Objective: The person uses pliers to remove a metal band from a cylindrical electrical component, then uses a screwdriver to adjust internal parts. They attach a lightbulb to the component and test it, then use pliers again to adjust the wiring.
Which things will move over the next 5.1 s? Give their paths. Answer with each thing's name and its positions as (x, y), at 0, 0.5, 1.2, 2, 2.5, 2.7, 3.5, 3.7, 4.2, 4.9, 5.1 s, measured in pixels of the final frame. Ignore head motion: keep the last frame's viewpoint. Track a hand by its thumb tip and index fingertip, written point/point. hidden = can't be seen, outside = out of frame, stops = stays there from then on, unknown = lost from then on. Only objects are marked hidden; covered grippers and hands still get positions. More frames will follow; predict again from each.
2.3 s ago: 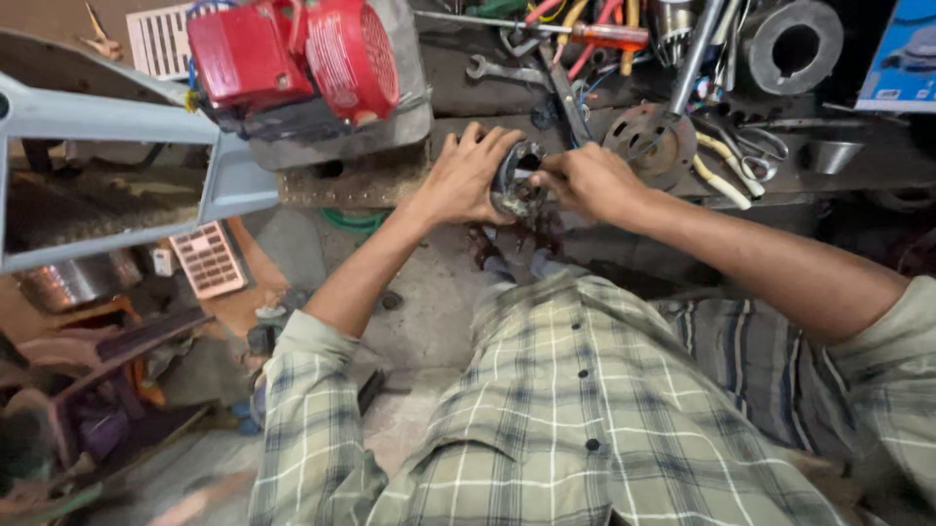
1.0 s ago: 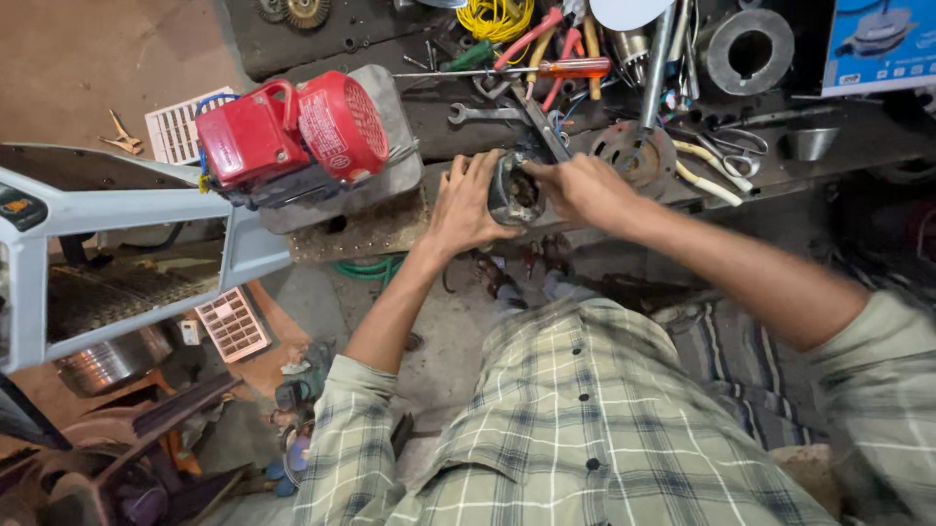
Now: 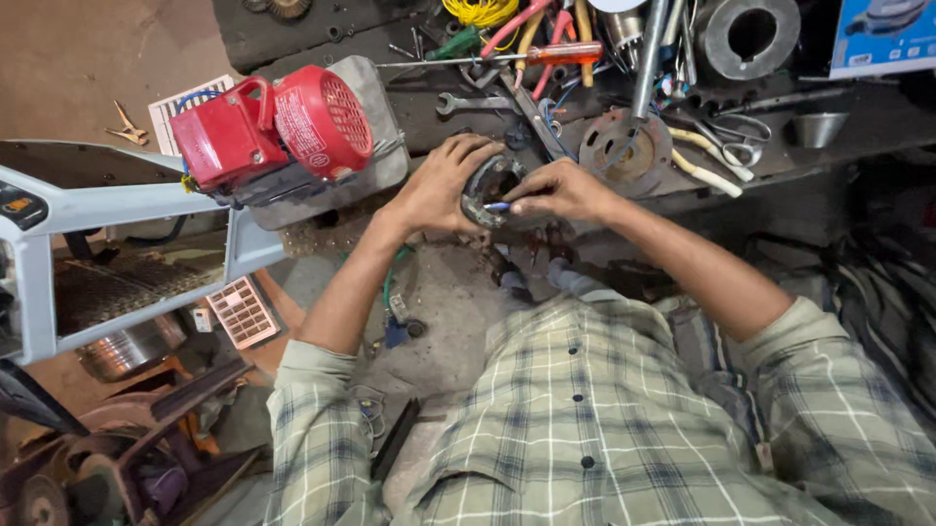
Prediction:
hollow black cylindrical motor housing: (491, 190) (494, 191) (500, 192) (514, 192) (559, 227) (548, 219) (424, 153) (421, 150) (431, 62) (378, 52) (378, 52)
small blue-handled tool: (500, 206) (495, 206) (526, 202) (529, 209) (624, 231) (601, 210) (645, 111) (676, 72) (688, 83) stops
left hand: (484, 233)/(500, 144) (486, 235)/(507, 151) (476, 225)/(524, 152) (507, 238)/(526, 149) (551, 270)/(561, 179) (548, 264)/(523, 172) (367, 180)/(411, 138) (369, 178)/(407, 138) (469, 98)/(375, 52) (407, 46)/(315, 25) (441, 136)/(419, 125)
right hand: (515, 212)/(506, 199) (509, 212)/(512, 205) (558, 207)/(560, 194) (545, 225)/(543, 211) (629, 238)/(634, 228) (607, 224)/(605, 221) (655, 130)/(648, 113) (683, 96)/(681, 74) (689, 105)/(696, 77) (648, 135)/(657, 106) (562, 180)/(563, 145)

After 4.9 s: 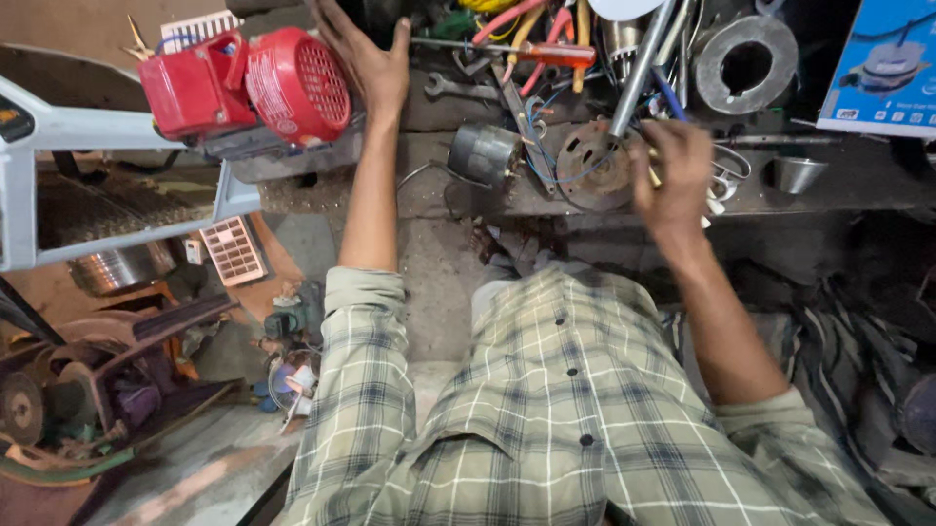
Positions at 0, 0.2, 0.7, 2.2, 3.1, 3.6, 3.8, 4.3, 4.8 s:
small dark motor with shaft and cord: (484, 155) (484, 155) (487, 163) (460, 207) (446, 195) (464, 177) (465, 176) (468, 171) (468, 169)
left hand: (407, 15)/outside (427, 116)/(408, 100) (449, 195)/(450, 186) (482, 264)/(427, 179) (479, 220)/(439, 157) (456, 207)/(430, 163) (456, 202)/(432, 165) (464, 193)/(431, 153) (483, 203)/(428, 152)
right hand: (630, 151)/(643, 123) (537, 182)/(543, 147) (513, 194)/(521, 186) (500, 192)/(478, 210) (488, 229)/(489, 214) (506, 182)/(525, 195) (492, 219)/(498, 220) (497, 206)/(503, 218) (491, 220)/(490, 212)

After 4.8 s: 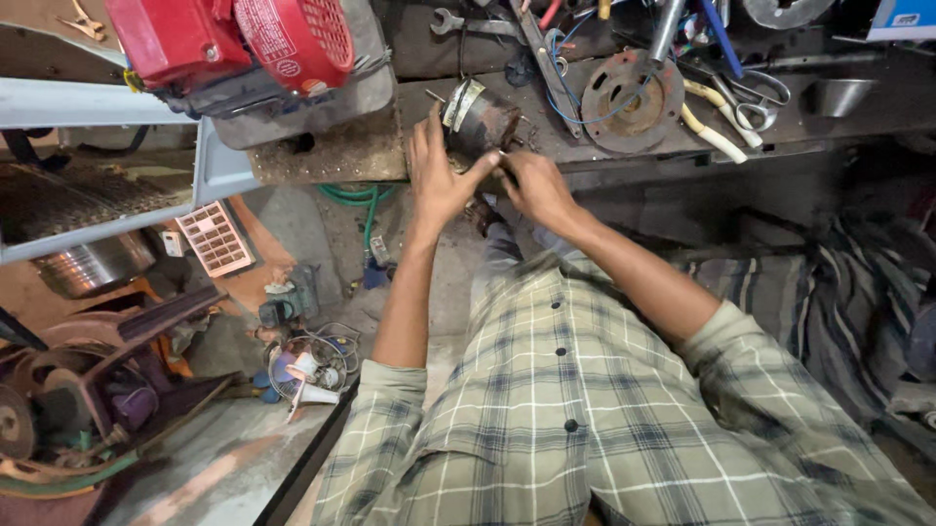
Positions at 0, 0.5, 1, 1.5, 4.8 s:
small dark motor with shaft and cord: (480, 120) (485, 140) (450, 150) (434, 144) (443, 150)
left hand: (496, 158)/(435, 104) (500, 180)/(442, 119) (464, 189)/(409, 126) (458, 178)/(395, 118) (473, 185)/(400, 131)
right hand: (503, 177)/(501, 169) (500, 195)/(505, 189) (534, 202)/(539, 196) (650, 114)/(662, 129) outside

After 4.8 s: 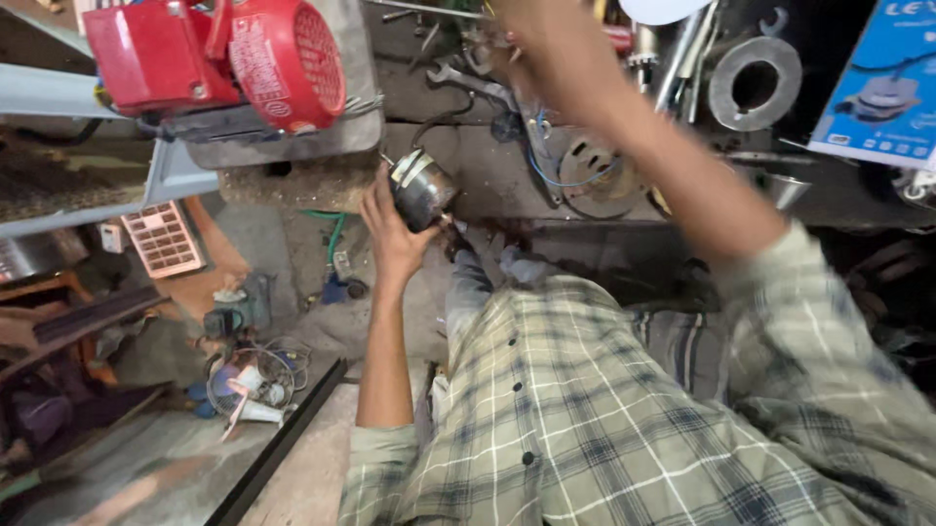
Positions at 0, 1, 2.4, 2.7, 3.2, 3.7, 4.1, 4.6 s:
small dark motor with shaft and cord: (423, 188) (400, 184) (412, 187) (414, 188) (414, 190) stops
left hand: (448, 225)/(381, 166) (426, 214)/(361, 158) (432, 224)/(372, 162) (432, 223)/(374, 161) (432, 225)/(371, 165) (434, 226)/(371, 166) (439, 223)/(377, 167) (444, 229)/(377, 172)
right hand: (497, 61)/(504, 37) (581, 222)/(571, 191) (709, 41)/(721, 36) outside/(741, 1) unknown

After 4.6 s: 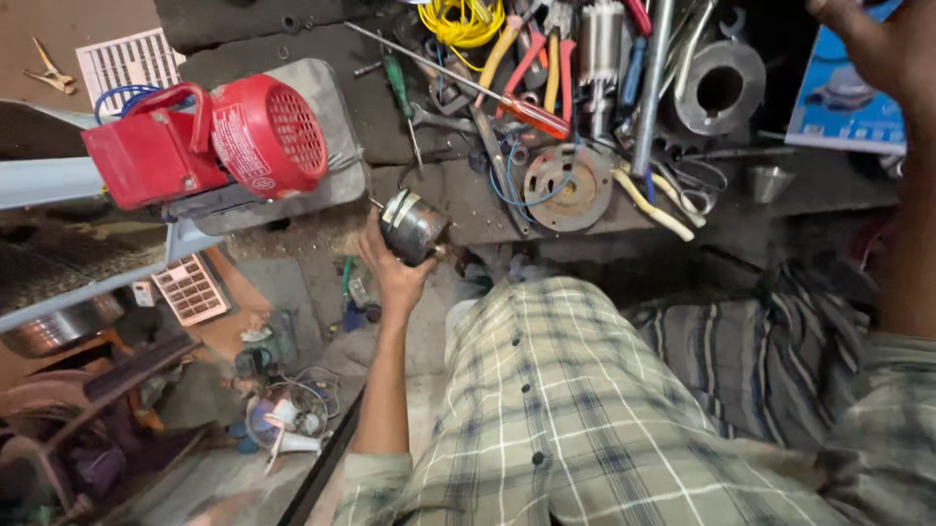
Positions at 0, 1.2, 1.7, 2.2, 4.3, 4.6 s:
small dark motor with shaft and cord: (412, 228) (434, 225) (431, 241) stops
long screwdriver with red-orange handle: (505, 102) (497, 94) (524, 124) stops
left hand: (443, 256)/(371, 212) (453, 258)/(402, 198) (449, 278)/(397, 222) (448, 288)/(392, 236) stops
right hand: (820, 20)/(827, 6) (483, 119)/(488, 88) outside unknown

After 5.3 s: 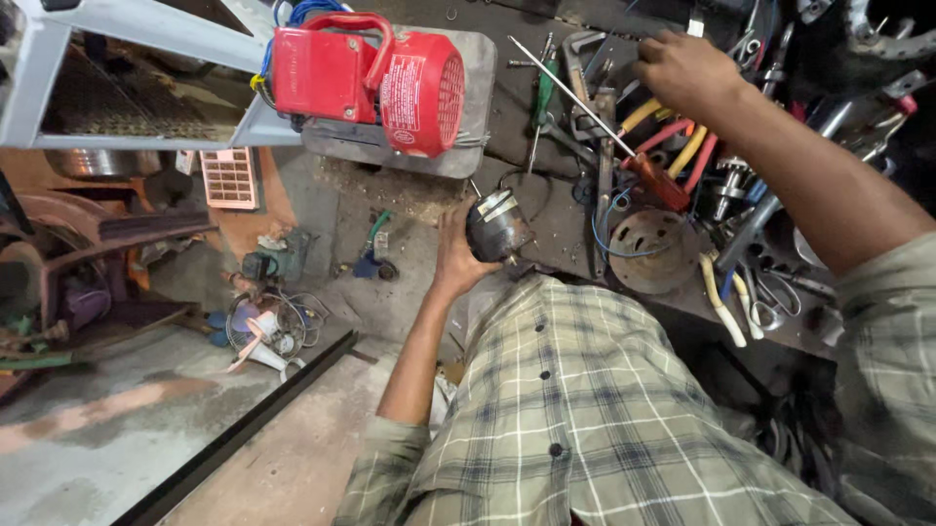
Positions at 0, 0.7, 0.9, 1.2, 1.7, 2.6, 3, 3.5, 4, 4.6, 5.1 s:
small dark motor with shaft and cord: (499, 228) (509, 222) (508, 224) (505, 224) (499, 226) (509, 225) (504, 225) (487, 217) (444, 223) (449, 214) (486, 192)
small silver spanner: (627, 83) (652, 85) (670, 56) (700, 143) (561, 234) (539, 246) (641, 123) (640, 79) stops
hammer with long steel pipe handle: (775, 197) (775, 197) (775, 197) (775, 197) (775, 197) (775, 197) (775, 197) (828, 137) (793, 163) (915, 273) (786, 241)
left hand: (500, 265)/(471, 199) (483, 182)/(491, 179) (485, 180)/(486, 183) (486, 179)/(474, 186) (472, 179)/(471, 181) (523, 257)/(481, 192) (524, 258)/(475, 190) (505, 240)/(459, 190) (409, 243)/(437, 206) (394, 220)/(412, 204) (431, 190)/(461, 166)
right hand: (654, 79)/(640, 65) (682, 76)/(672, 59) (713, 55)/(725, 42) (692, 150)/(688, 145) (565, 241)/(562, 229) (551, 252)/(545, 238) (652, 140)/(648, 119) (753, 174)/(811, 139) (797, 95)/(870, 69) (894, 249)/(913, 227) (736, 265)/(734, 272)

